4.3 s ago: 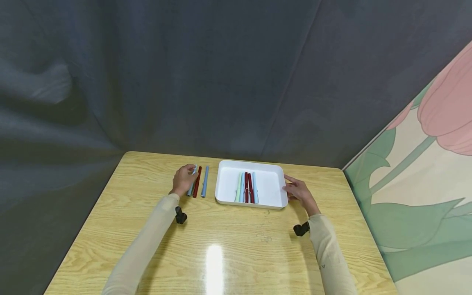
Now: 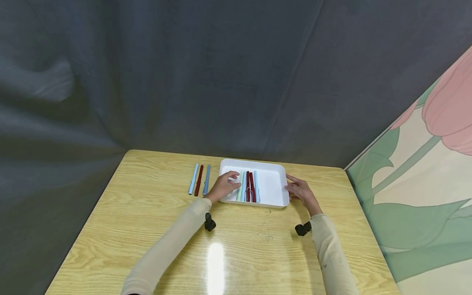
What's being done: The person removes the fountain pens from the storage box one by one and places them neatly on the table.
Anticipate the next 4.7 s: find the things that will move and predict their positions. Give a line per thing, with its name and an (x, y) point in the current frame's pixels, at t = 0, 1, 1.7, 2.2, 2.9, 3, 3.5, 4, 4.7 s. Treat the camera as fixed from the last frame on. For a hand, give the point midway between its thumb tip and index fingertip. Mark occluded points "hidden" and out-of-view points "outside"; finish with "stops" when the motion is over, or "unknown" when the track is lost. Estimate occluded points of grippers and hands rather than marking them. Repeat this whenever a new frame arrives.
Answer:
pale green fountain pen: (240, 186) (240, 186) (239, 185) (238, 185) (236, 182) (237, 181) (235, 179) (234, 174) (230, 169)
left hand: (246, 179) (247, 186) (244, 190) (242, 191) (238, 188) (239, 188) (241, 181) (240, 177) (235, 173)

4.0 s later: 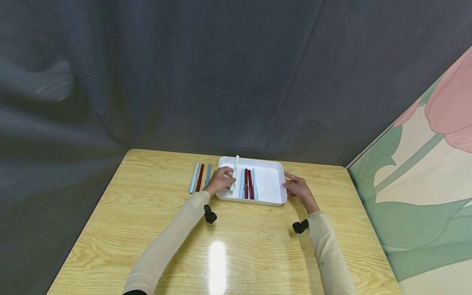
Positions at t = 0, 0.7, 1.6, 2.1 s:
pale green fountain pen: (235, 173) (230, 168) (218, 165) (213, 164)
left hand: (240, 176) (236, 172) (224, 167) (219, 165)

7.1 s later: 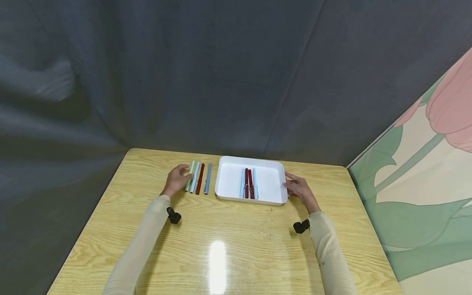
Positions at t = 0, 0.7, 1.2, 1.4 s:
left hand: (196, 170) (200, 167) (206, 166) (208, 166)

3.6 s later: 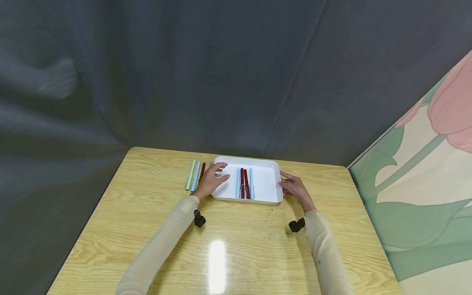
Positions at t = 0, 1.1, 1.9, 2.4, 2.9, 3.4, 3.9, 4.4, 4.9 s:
light blue fountain pen: (238, 183) (238, 183) (238, 183) (237, 183) (232, 183) (232, 182) (232, 181) (233, 178) (232, 174)
left hand: (234, 170) (241, 176) (247, 183) (246, 188) (242, 189) (237, 183) (238, 183) (238, 180) (238, 177)

